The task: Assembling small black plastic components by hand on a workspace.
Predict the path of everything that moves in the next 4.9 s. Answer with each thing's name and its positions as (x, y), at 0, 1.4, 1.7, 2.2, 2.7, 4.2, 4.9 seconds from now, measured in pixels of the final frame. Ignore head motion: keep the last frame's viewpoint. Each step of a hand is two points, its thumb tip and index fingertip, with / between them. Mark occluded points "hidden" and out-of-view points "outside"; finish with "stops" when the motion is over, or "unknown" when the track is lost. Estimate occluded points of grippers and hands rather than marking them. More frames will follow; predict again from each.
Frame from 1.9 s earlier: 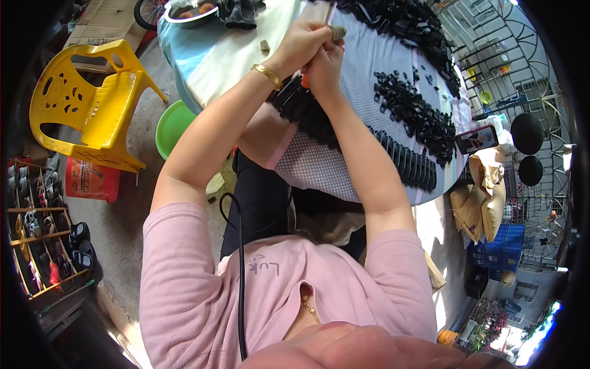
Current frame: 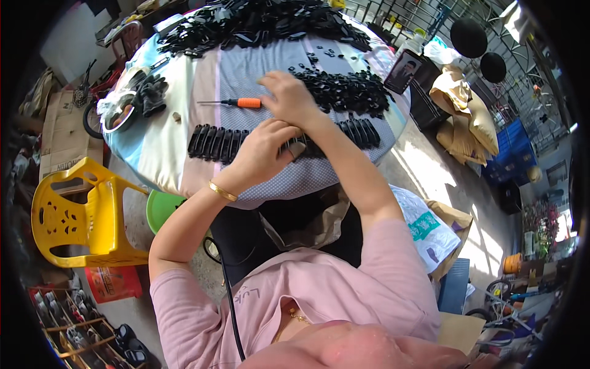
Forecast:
row of assembled black clips: (226, 145) (226, 145) (226, 145) (239, 149) (281, 160) hidden hidden
long black plastic clip: hidden (303, 166) (303, 166) hidden hidden hidden (378, 201)
left hand: (298, 150)/(296, 132) (319, 229)/(327, 220) (294, 209)/(299, 189) (229, 156)/(211, 124) (269, 168)/(264, 125) (331, 213)/(345, 204) (257, 180)/(260, 159)
right hand: (263, 97)/(262, 83) (342, 203)/(346, 187) (337, 181)/(340, 168) (259, 174)/(259, 137) (294, 193)/(306, 161) (369, 216)/(369, 215) (386, 195)/(376, 195)

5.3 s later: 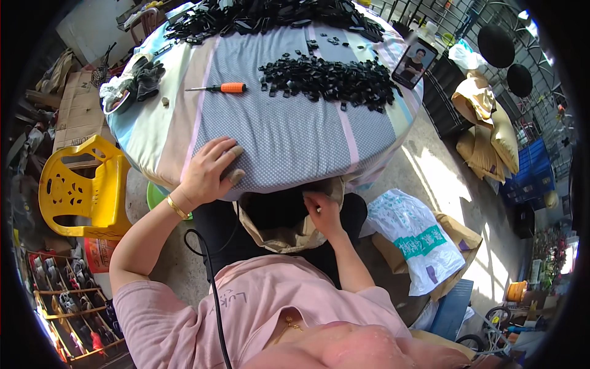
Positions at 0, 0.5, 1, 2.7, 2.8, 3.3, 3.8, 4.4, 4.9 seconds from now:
pile of small black plastic caps: (329, 79) (332, 79) (362, 89) (351, 118) stops
heap of long black plastic parts: (272, 17) (272, 17) (272, 17) (244, 16) (243, 8) (247, 5) (252, 16) (283, 40) (277, 49)
left hand: (236, 172)/(239, 148) (296, 85)/(281, 62) (356, 85)/(341, 69) (184, 14)/(193, 10) (208, 4)/(216, 6) (227, 12)/(228, 22) (228, 35)/(230, 34) (250, 15)/(244, 15) (281, 25)/(275, 25)
right hand: (307, 200)/(308, 193) (354, 103)/(368, 84) (365, 85)/(375, 76) outside outside outside/(263, 9) (261, 18)/(260, 21) (363, 15)/(370, 18) (313, 15)/(315, 18)

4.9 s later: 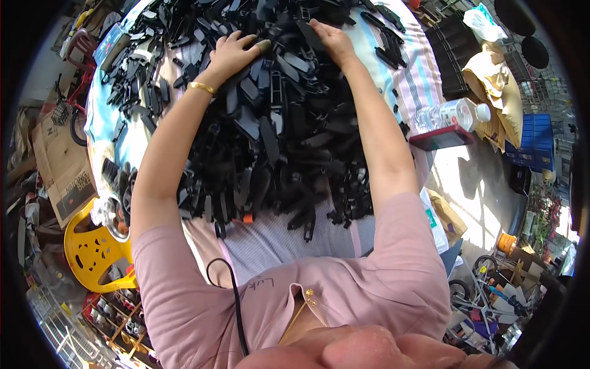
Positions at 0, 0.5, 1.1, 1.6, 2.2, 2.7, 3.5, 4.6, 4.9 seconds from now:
heap of long black plastic parts: (272, 125) (254, 170) (261, 249) stops
long black plastic clip: hidden (300, 222) (300, 222) (299, 231) (313, 241) (316, 272) (311, 274) (316, 294) (311, 296)
small black plastic cap: hidden hidden hidden hidden (352, 214) (352, 229) (322, 251) hidden hidden
left hand: (263, 48)/(252, 36) (219, 71)/(220, 66) (220, 222)/(205, 209) (292, 234)/(293, 214) (308, 232)/(312, 220) (317, 258)/(322, 232) (312, 251)/(317, 233) (314, 246)/(322, 232) (305, 229)/(306, 218)
right hand: (311, 26)/(312, 22) (244, 97)/(248, 64) (319, 223)/(321, 210) (344, 215)/(352, 207) (346, 214)/(350, 211) (349, 229)/(350, 223) (323, 255)/(328, 250) (317, 261)/(322, 256) (307, 253)/(312, 246)

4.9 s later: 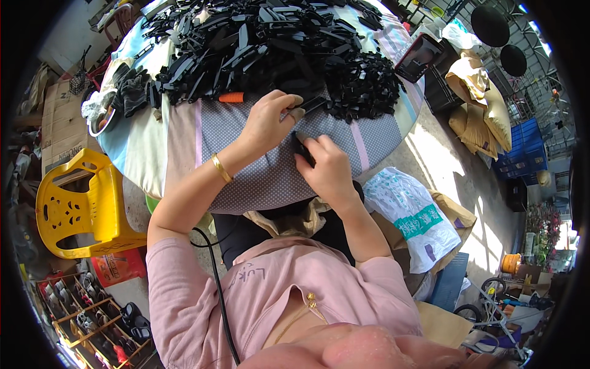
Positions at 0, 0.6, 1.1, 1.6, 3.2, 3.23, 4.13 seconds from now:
long black plastic clip: (305, 151) (292, 149) stops
long black plastic clip: (312, 105) (302, 97) (307, 123) (305, 124) (305, 146) stops
left hand: (298, 111)/(299, 99) (293, 111)/(293, 91) (299, 123)/(308, 108) (300, 126)/(307, 105) (285, 137)/(296, 119) (285, 136)/(295, 119) (284, 109)/(290, 99)
right hand: (299, 155)/(305, 140) (327, 116)/(332, 109) (330, 108)/(333, 103) (315, 122)/(319, 117) (296, 153)/(308, 137) (298, 152)/(308, 138) (316, 104)/(317, 95)

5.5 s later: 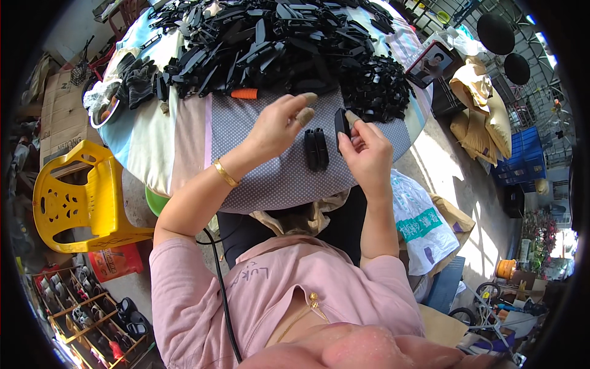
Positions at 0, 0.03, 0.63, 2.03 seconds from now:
long black plastic clip: (342, 130) (342, 130) (330, 148) (330, 148)
left hand: (312, 114)/(315, 96) (309, 111)/(310, 93) (305, 121)/(308, 109) (300, 108)/(309, 96)
right hand: (337, 137)/(344, 126) (339, 139)/(346, 128) (331, 142)/(334, 132) (336, 113)/(331, 99)

